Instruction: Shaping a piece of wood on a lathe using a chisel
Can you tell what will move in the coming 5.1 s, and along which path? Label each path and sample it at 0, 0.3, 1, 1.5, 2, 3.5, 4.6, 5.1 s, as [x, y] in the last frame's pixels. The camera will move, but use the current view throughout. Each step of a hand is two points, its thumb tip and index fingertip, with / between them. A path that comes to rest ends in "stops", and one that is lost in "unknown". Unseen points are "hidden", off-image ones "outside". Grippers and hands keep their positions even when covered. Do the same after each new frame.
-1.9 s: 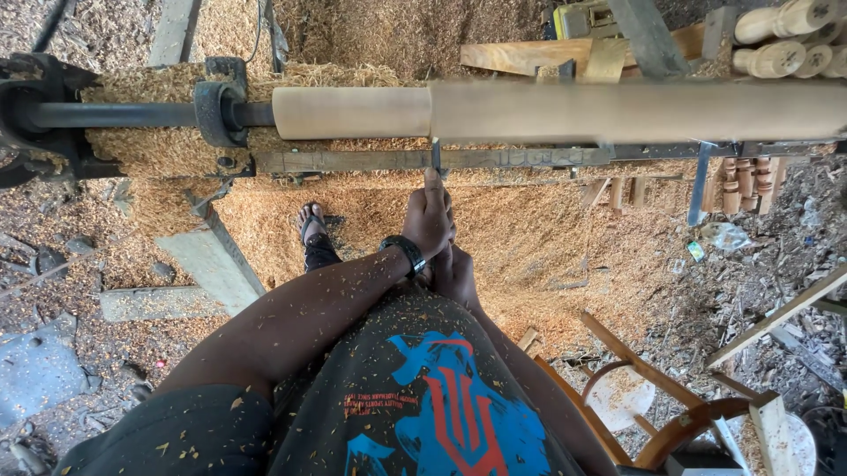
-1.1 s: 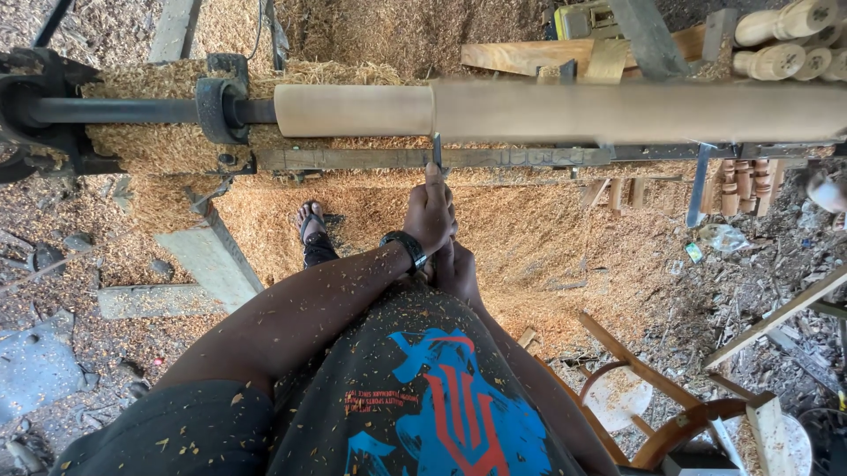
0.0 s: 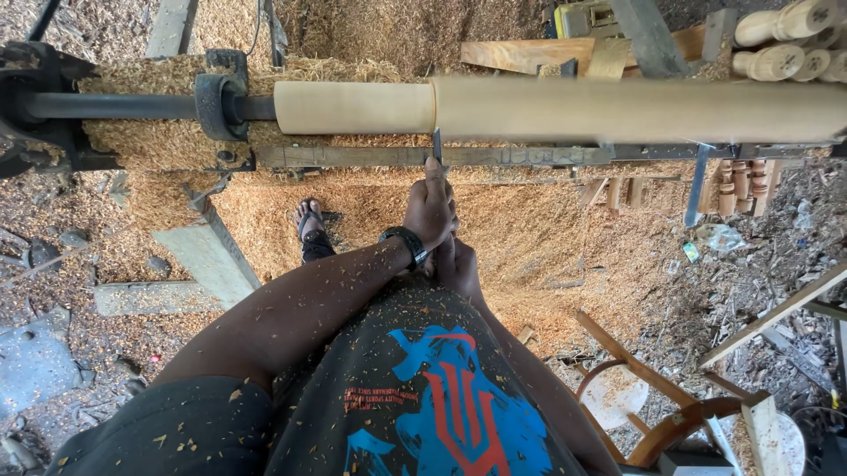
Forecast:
flat chisel with dark green handle: [438, 193] [437, 193] [437, 192] [439, 192] [422, 228] [427, 223] stops
left hand: [434, 159]/[440, 208] [430, 158]/[439, 205] [432, 158]/[444, 203] [429, 159]/[442, 202] [406, 190]/[430, 226] [431, 172]/[435, 214] [437, 169]/[438, 211] [437, 167]/[439, 211]
right hand: [444, 235]/[431, 260] [445, 236]/[434, 261] [446, 237]/[435, 262] [445, 232]/[435, 262] [431, 258]/[426, 283] [413, 268]/[418, 241] [414, 266]/[418, 256] [415, 268]/[417, 252]

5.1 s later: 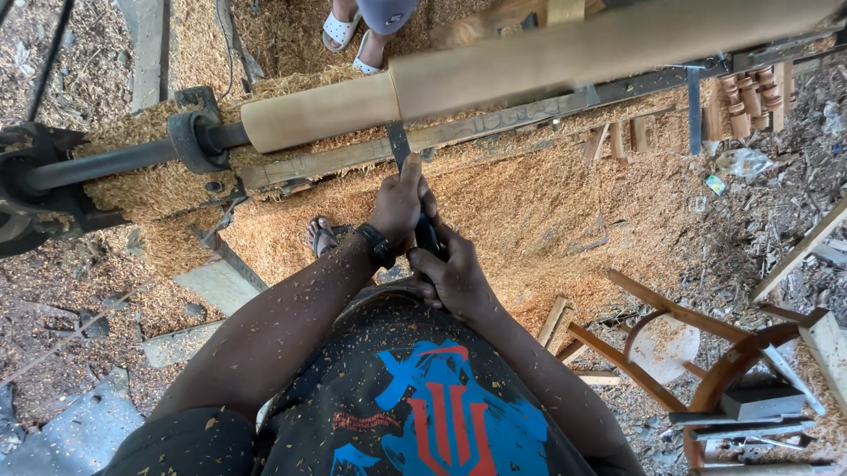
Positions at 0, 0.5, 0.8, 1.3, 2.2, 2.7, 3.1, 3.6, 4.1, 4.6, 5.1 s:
flat chisel with dark green handle: [417, 205] [416, 210] [425, 226] [420, 202] [420, 199] [419, 195] [417, 196] [415, 196] [411, 201] [406, 201] [400, 203]
left hand: [412, 153]/[424, 195] [392, 156]/[423, 201] [333, 144]/[410, 174] [428, 168]/[455, 215] [427, 164]/[450, 211] [428, 164]/[450, 212] [430, 167]/[453, 211] [427, 169]/[450, 212] [419, 170]/[439, 216] [414, 172]/[435, 216] [409, 172]/[430, 217]
right hand: [408, 253]/[408, 238] [419, 271]/[415, 250] [434, 288]/[431, 271] [416, 259]/[415, 252] [418, 256]/[414, 247] [414, 257]/[409, 246] [415, 257]/[412, 247] [414, 258]/[410, 247] [408, 260]/[406, 250] [403, 261]/[399, 250] [398, 263]/[393, 252]

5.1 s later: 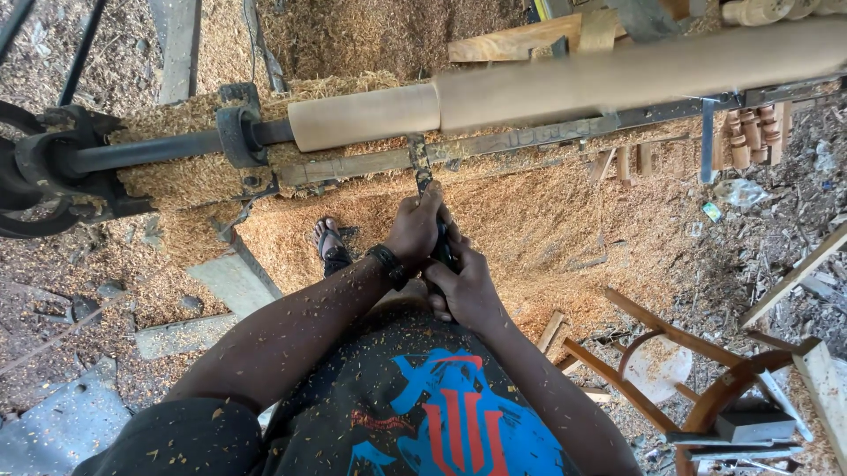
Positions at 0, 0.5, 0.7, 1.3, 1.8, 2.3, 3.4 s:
flat chisel with dark green handle: [433, 212] [428, 212] [424, 212] [420, 214] [415, 215] [407, 216] [462, 255]
left hand: [444, 182]/[461, 227] [437, 181]/[453, 227] [434, 181]/[450, 227] [429, 186]/[446, 227] [423, 184]/[440, 229] [415, 186]/[433, 230] [397, 207]/[398, 205]
right hand: [426, 270]/[420, 259] [421, 272]/[414, 261] [417, 271]/[411, 261] [412, 272]/[407, 263] [407, 272]/[402, 265] [400, 273]/[396, 266] [465, 301]/[462, 289]

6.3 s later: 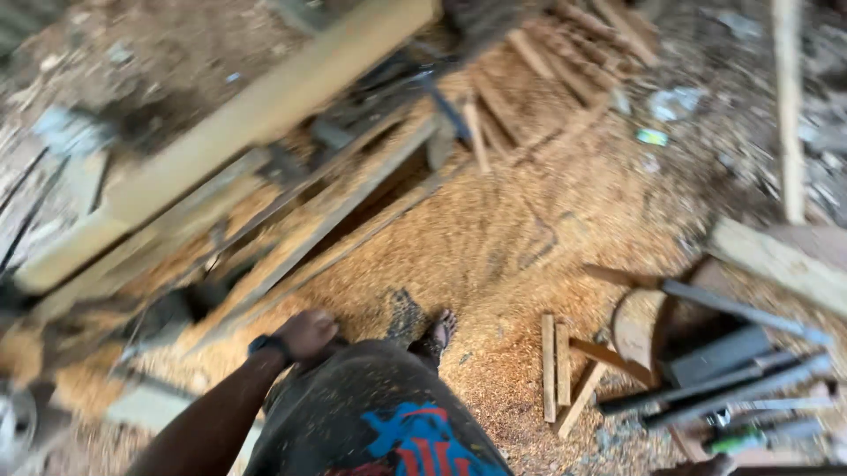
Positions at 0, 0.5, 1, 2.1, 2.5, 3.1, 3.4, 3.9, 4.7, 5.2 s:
narrow chisel with long wooden handle: hidden hidden [222, 340] [164, 302] [173, 304] [177, 304] [172, 300] [148, 304] [138, 305] [134, 303]
left hand: [336, 328]/[331, 329] [296, 293]/[305, 300] [123, 284]/[193, 276] [106, 245]/[163, 238] [103, 246]/[164, 238] [107, 246]/[166, 238] [101, 244]/[165, 238] stops

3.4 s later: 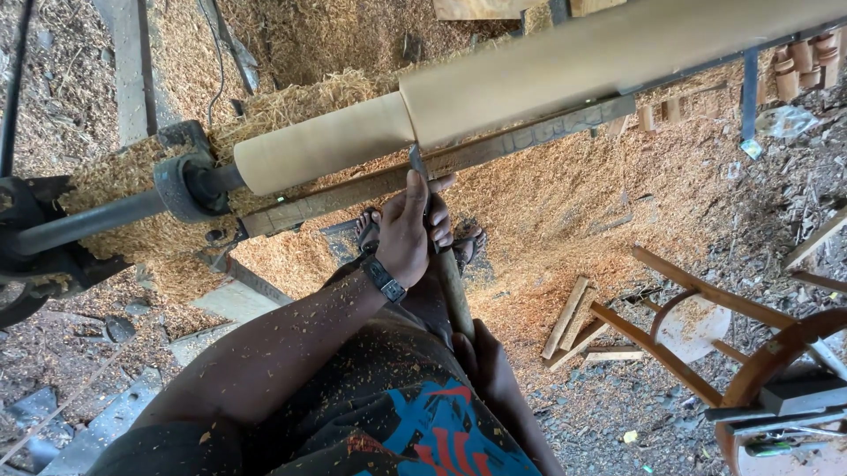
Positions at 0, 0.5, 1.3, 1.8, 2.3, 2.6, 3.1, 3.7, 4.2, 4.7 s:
narrow chisel with long wooden handle: [446, 262] [440, 269] [429, 268] [428, 267] [432, 269] [437, 274] [444, 281] [446, 269] [447, 267] [453, 274]
left hand: [414, 177]/[457, 175] [421, 184]/[452, 175] [423, 178]/[455, 175] [423, 177]/[457, 177] [420, 177]/[453, 181] [416, 190]/[449, 177] [427, 192]/[448, 180] [423, 179]/[451, 173] [425, 182]/[450, 171] [437, 206]/[448, 177]
right hand: [454, 333]/[467, 351] [454, 342]/[438, 352] [439, 340]/[428, 361] [438, 341]/[423, 358] [445, 342]/[424, 352] [451, 345]/[437, 352] [467, 352]/[452, 371] [471, 342]/[462, 364] [474, 339]/[459, 356] [479, 347]/[482, 372]

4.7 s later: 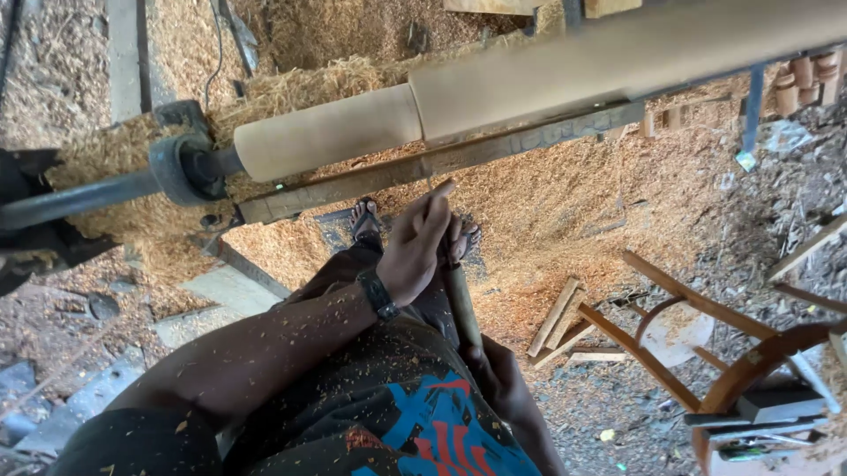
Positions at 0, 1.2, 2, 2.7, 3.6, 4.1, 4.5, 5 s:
left hand: [441, 205]/[454, 175] [430, 181]/[457, 171] [438, 180]/[461, 175] [426, 185]/[456, 175] [422, 187]/[455, 171] [427, 184]/[456, 172] [438, 180]/[460, 179] [437, 177]/[458, 179]
right hand: [474, 348]/[475, 372] [466, 340]/[459, 348] [464, 332]/[464, 359] [466, 330]/[468, 335] [464, 328]/[471, 335] [468, 329]/[461, 344] [464, 333]/[453, 359] [464, 336]/[447, 363]

